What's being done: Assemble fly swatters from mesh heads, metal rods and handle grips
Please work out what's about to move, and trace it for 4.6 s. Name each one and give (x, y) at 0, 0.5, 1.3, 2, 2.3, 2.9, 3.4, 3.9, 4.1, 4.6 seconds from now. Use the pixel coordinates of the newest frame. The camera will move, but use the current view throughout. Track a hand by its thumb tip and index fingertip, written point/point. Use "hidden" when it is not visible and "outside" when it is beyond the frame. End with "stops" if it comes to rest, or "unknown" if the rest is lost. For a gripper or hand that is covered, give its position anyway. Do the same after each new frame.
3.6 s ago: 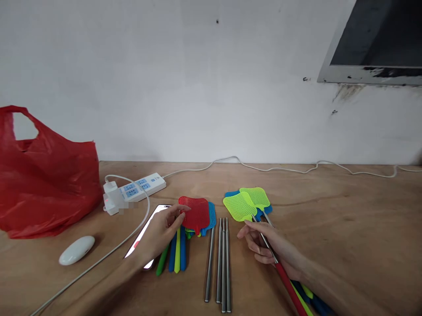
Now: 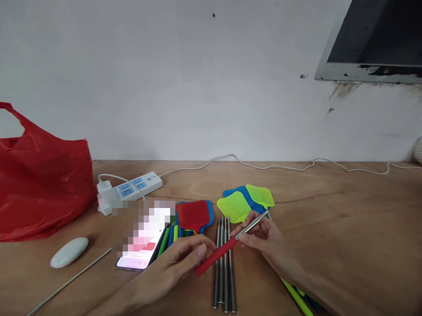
red handle grip: (216, 256) (210, 248) (208, 260) (193, 252) (199, 249) (200, 253) (205, 253) (192, 264) (185, 267) (181, 268)
telescopic metal rod: (253, 224) (242, 235) (236, 249) (240, 228) (239, 237) (236, 242) (228, 246) (228, 250) (228, 249) (232, 247)
left hand: (209, 245)/(216, 252) (209, 249)/(200, 269) (204, 264)/(199, 270) (185, 258)/(181, 265) (190, 257)/(198, 249) (198, 258)/(195, 270) (207, 257)/(206, 267) (201, 263)/(197, 277) (196, 266)/(190, 283) (188, 267)/(188, 281)
right hand: (240, 235)/(246, 228) (251, 210)/(245, 208) (240, 242)/(246, 248) (255, 214)/(262, 225) (252, 223)/(259, 235) (256, 230)/(254, 236) (244, 247)/(238, 248) (252, 227)/(251, 233) (255, 225)/(255, 233) (269, 218)/(255, 223)

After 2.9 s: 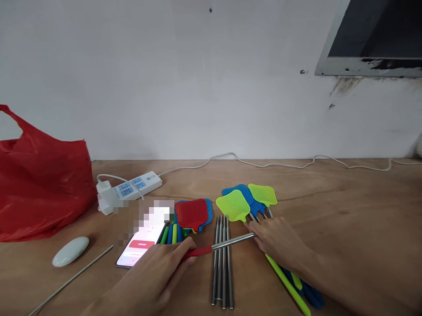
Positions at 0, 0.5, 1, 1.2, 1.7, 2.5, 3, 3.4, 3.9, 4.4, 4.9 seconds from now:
red handle grip: (198, 252) (202, 252) (189, 264) (182, 267) (178, 267) (194, 269) (187, 279) (188, 262) (186, 265) stops
telescopic metal rod: (234, 241) (225, 245) (226, 249) (225, 248) (229, 246) (228, 249) (260, 225) (252, 251) (238, 265) (235, 265) (233, 260)
left hand: (195, 258)/(193, 269) (205, 256)/(203, 266) (198, 262)/(195, 276) (193, 265)/(187, 281) (185, 266)/(185, 280) (205, 268)/(202, 282) (202, 252)/(184, 294) (191, 234)/(178, 255) (185, 234)/(177, 254) (199, 245)/(201, 254) (207, 261)/(223, 255)
right hand: (254, 229)/(252, 234) (241, 246)/(236, 246) (249, 226)/(248, 232) (252, 224)/(252, 232) (266, 217)/(253, 222) (237, 231)/(226, 240) (275, 202)/(271, 213) (246, 213)/(251, 234) (237, 227)/(236, 206) (238, 266)/(246, 265) (231, 247)/(237, 250)

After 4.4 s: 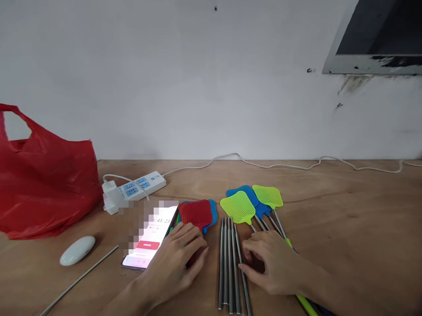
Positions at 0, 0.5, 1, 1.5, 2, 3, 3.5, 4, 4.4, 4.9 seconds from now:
lime green mesh swatter head: (237, 207) (237, 207) (237, 207) (249, 180) (256, 180) (222, 220) (219, 232) (214, 228) (215, 230) (209, 236)
telescopic metal rod: (254, 229) (254, 229) (259, 238) (263, 219) (269, 220) (267, 254) (268, 268) (260, 258) (254, 250) (253, 254)
lime green handle grip: (306, 305) (306, 305) (304, 305) (285, 277) (282, 279) hidden hidden hidden hidden hidden
left hand: (205, 247)/(206, 255) (213, 263)/(229, 257) (211, 266)/(223, 265) (214, 267)/(220, 272) (213, 265)/(223, 266) (194, 227)/(195, 203) (202, 231)/(202, 226) (202, 228)/(199, 212) (195, 236)/(209, 217) (198, 225)/(194, 239)
right hand: (244, 269)/(253, 268) (237, 249)/(242, 252) (259, 238)/(254, 233) (259, 213)/(264, 207) (262, 206)/(259, 204) (251, 236)/(248, 256) (249, 250)/(253, 279) (245, 243)/(254, 265) (247, 257)/(244, 271) (253, 256)/(259, 274)

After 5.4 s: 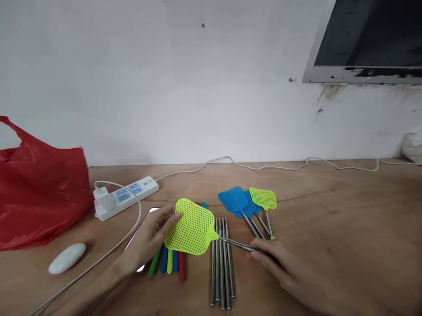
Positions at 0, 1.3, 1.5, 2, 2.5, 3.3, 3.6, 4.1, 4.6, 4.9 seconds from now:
lime green mesh swatter head: (191, 227) (199, 240) (199, 241) (172, 215) (199, 210) (200, 216) stops
telescopic metal rod: (241, 246) hidden hidden (245, 244) (240, 238) (256, 224) (252, 224) (255, 216) (245, 222) (246, 223)
lime green handle grip: hidden hidden hidden hidden hidden (275, 272) (248, 269) (236, 249) (206, 243) (208, 244)
left hand: (185, 214)/(190, 217) (194, 224)/(191, 240) (200, 227)/(194, 239) (169, 198)/(165, 212) (190, 216)/(189, 204) (203, 238)/(208, 227) (197, 236)/(204, 226) (199, 236)/(206, 228) (212, 251)/(211, 251) (212, 250)/(206, 259)
right hand: (252, 253)/(251, 261) (229, 254)/(234, 272) (230, 257)/(237, 277) (242, 243)/(244, 262) (232, 238)/(237, 256) (245, 204)/(247, 220) (248, 205)/(247, 217) (257, 201)/(255, 209) (250, 217)/(243, 219) (251, 219)/(248, 224)

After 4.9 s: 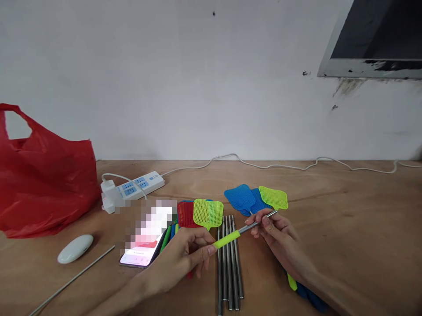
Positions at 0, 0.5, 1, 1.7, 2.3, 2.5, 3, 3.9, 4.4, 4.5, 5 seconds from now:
telescopic metal rod: (256, 222) (268, 217) (264, 224) (263, 229) (262, 231) (252, 229) (233, 236) (224, 233) (228, 251) (231, 249) (252, 236)
lime green handle grip: (222, 242) (206, 237) (202, 237) (200, 254) (197, 260) stops
left hand: (220, 247)/(213, 256) (215, 246)/(212, 242) (209, 245)/(203, 212) (202, 239)/(196, 237) (195, 237)/(197, 237) (201, 236)/(199, 241) (211, 247)/(209, 256) (183, 249)/(185, 256) (206, 261)/(200, 276) (210, 259)/(204, 277) (222, 256)/(217, 271)
right hand: (263, 218)/(258, 223) (284, 196)/(282, 204) (275, 202)/(273, 211) (272, 204)/(270, 214) (270, 205)/(267, 216) (271, 206)/(263, 215) (250, 230)/(244, 225) (276, 220)/(271, 220) (256, 241)/(261, 240) (255, 242)/(259, 241) (269, 209)/(262, 217)

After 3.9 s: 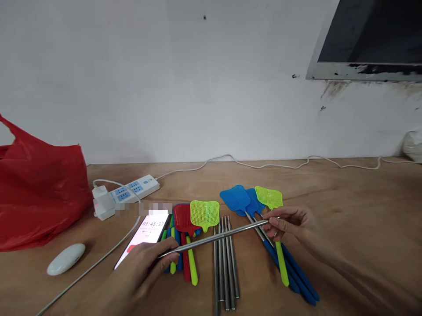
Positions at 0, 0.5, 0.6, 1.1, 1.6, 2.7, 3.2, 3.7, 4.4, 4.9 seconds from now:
telescopic metal rod: (218, 237) (222, 254) (224, 252) (244, 239) (247, 274) stops
lime green mesh swatter head: (269, 197) (269, 197) (269, 197) (269, 197) (269, 197) (224, 179) (198, 217) (198, 225) (207, 220) (201, 231)
metal rod with lime green grip: (280, 254) (280, 254) (280, 254) (280, 254) (280, 254) (264, 206) (257, 227) (253, 238) (260, 228) (257, 233)
blue fly swatter: (263, 240) (263, 240) (263, 240) (263, 240) (263, 240) (249, 256) (248, 259) (261, 273) (266, 266) (266, 266)
left hand: (178, 255)/(180, 261) (202, 264)/(196, 280) (206, 262)/(200, 280) (217, 259)/(213, 274) (207, 245)/(203, 257) (194, 231)/(198, 230) (182, 226)/(186, 198) (181, 228)/(193, 214) (187, 224)/(197, 215) (185, 225)/(190, 228)
right hand: (268, 221)/(264, 220) (250, 242)/(254, 240) (249, 243)/(253, 242) (262, 210)/(255, 218) unknown

